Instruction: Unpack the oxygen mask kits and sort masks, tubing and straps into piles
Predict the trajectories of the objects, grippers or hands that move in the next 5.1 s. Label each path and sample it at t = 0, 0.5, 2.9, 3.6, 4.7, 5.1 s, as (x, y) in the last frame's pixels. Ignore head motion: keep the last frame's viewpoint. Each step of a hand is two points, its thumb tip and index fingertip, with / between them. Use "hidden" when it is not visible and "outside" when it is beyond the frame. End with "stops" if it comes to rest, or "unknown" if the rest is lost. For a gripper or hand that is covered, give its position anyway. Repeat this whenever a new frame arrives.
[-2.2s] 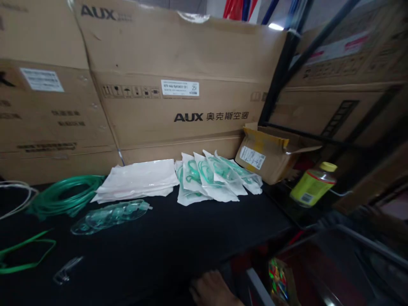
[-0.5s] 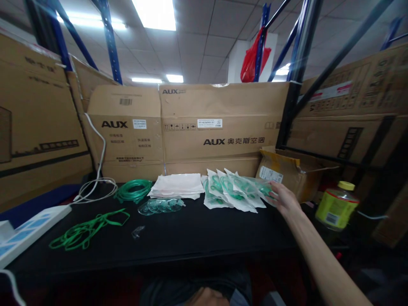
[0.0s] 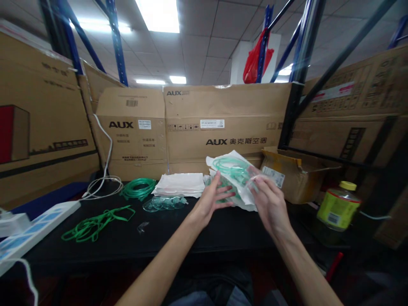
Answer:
white and clear kit pouch: (235, 173) (212, 171) (187, 183) (182, 184) stops
coiled green oxygen tubing: (229, 168) (210, 165) (222, 213) (205, 218) (207, 216) (207, 222)
clear green oxygen mask: (241, 176) (219, 174) (241, 211) (228, 221) (234, 231) (232, 236)
green elastic strap: hidden (218, 170) (237, 207) (233, 224) (240, 235) (232, 246)
left hand: (219, 173)/(229, 181) (197, 166)/(203, 168) (201, 166)/(196, 166) (221, 223)/(219, 231) (222, 232)/(222, 213) (224, 238)/(224, 235)
right hand: (257, 179)/(254, 179) (229, 192)/(233, 191) (244, 204)/(243, 203) (232, 205)/(229, 220) (227, 238)/(222, 232) (226, 235)/(224, 239)

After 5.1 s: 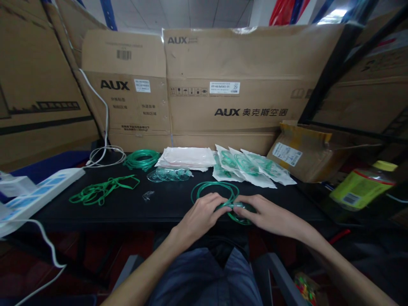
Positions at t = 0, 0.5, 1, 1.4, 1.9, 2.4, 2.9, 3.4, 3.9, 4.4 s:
coiled green oxygen tubing: (213, 195) (215, 195) (210, 195) (209, 198) (208, 200) (205, 207) (205, 200) (204, 182) (146, 139) (142, 154)
clear green oxygen mask: (240, 209) (242, 212) (254, 229) (266, 246) (227, 180) (229, 193) (233, 195) (233, 191) (224, 200) (235, 207)
green elastic strap: (239, 218) (238, 224) (241, 238) (245, 252) (245, 231) (246, 217) (243, 217) (231, 209) (207, 205) (216, 203)
left hand: (231, 210)/(231, 208) (218, 210)/(225, 215) (227, 215)/(225, 201) (219, 221)/(217, 216) (200, 194)/(191, 187) (192, 193)/(191, 195) (195, 180)/(201, 174) (192, 175)/(192, 179) (131, 129)/(134, 130) (133, 148)/(128, 147)

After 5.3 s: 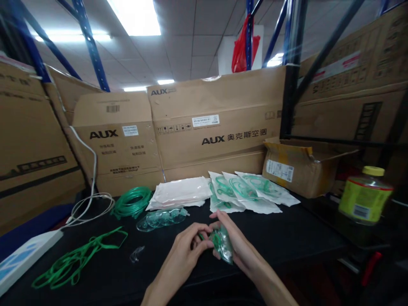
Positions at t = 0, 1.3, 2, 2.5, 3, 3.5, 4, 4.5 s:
clear green oxygen mask: (222, 242) (205, 243) (206, 243) (200, 242) (202, 242) (200, 243) (194, 239) (203, 227)
green elastic strap: (215, 239) (206, 241) (197, 254) (205, 244) (206, 243) (201, 252) (202, 242) (204, 248)
small metal nose clip: (228, 255) (202, 250) hidden hidden hidden hidden hidden hidden
left hand: (211, 240)/(213, 234) (198, 237)/(204, 235) (198, 242)/(196, 259) (197, 244)/(198, 259) (201, 244)/(205, 251) (200, 247)/(202, 258) (195, 254)/(200, 260) (196, 266)/(199, 280)
right hand: (216, 208)/(211, 216) (196, 257)/(196, 227) (205, 243)/(200, 240) (211, 252)/(202, 246) (210, 248)/(206, 256) (207, 250)/(203, 258) (208, 245)/(202, 254) (211, 229)/(207, 236)

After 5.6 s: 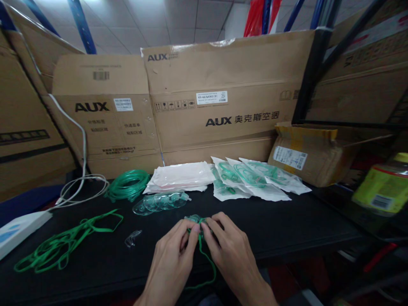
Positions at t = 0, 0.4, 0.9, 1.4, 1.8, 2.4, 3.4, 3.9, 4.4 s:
clear green oxygen mask: (196, 223) (200, 220) (202, 215) (207, 223) (211, 220) (210, 223) (214, 214) stops
green elastic strap: (203, 255) (198, 266) (197, 249) (192, 254) (194, 251) (187, 245) (63, 241) (87, 228) (101, 220)
small metal nose clip: hidden hidden hidden (211, 229) (222, 228) (219, 232) (221, 222) stops
left hand: (199, 226)/(200, 237) (194, 231)/(195, 245) (182, 217)/(180, 219) (207, 236)/(201, 234) (205, 237)/(207, 238) (203, 234)/(203, 237) (69, 209)/(67, 232) unknown
right hand: (206, 224)/(202, 228) (209, 220)/(206, 230) (214, 220)/(204, 214) (218, 229)/(207, 222) (216, 221)/(208, 209) (206, 241)/(211, 215) (212, 221)/(217, 205) (212, 223)/(213, 208) (215, 225)/(212, 200)

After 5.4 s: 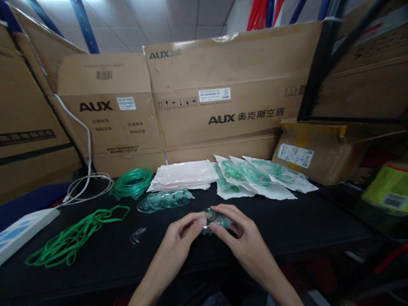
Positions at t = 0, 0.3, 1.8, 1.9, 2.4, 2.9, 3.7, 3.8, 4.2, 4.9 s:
clear green oxygen mask: (215, 221) (217, 222) (219, 229) (220, 228) (220, 240) (213, 234) (210, 236) (210, 236) (209, 225) (191, 193)
small metal nose clip: (205, 225) (207, 223) (210, 221) (211, 220) (209, 233) (197, 233) (140, 236) (138, 239) (138, 239) hidden
left hand: (206, 220)/(213, 221) (205, 222)/(211, 216) (210, 227)/(213, 232) (210, 226)/(213, 232) (211, 245)/(216, 224) (200, 241)/(204, 223) (148, 242)/(148, 226) (147, 243)/(146, 221) (144, 247)/(151, 225) (142, 240)/(148, 217)
right hand: (211, 224)/(208, 210) (212, 222)/(209, 210) (213, 221)/(205, 213) (214, 220)/(206, 213) (213, 226)/(204, 230) (210, 240)/(204, 232) (208, 237)/(206, 234) (208, 238)/(206, 235) (209, 229)/(206, 217) (189, 196)/(189, 188)

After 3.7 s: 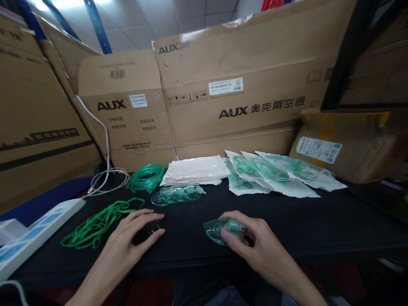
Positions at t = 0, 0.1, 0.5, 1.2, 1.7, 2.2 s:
clear green oxygen mask: (223, 230) (223, 231) (222, 220) (203, 187) (196, 189) (195, 192)
left hand: (163, 233)/(162, 218) (161, 233)/(160, 213) (159, 237)/(164, 217) (157, 230)/(161, 209) (186, 191)/(189, 183) (185, 191)/(188, 184)
right hand: (221, 232)/(219, 229) (221, 232)/(219, 229) (222, 224)/(218, 212) (201, 190)/(201, 182) (201, 190)/(197, 181) (201, 201)/(192, 185)

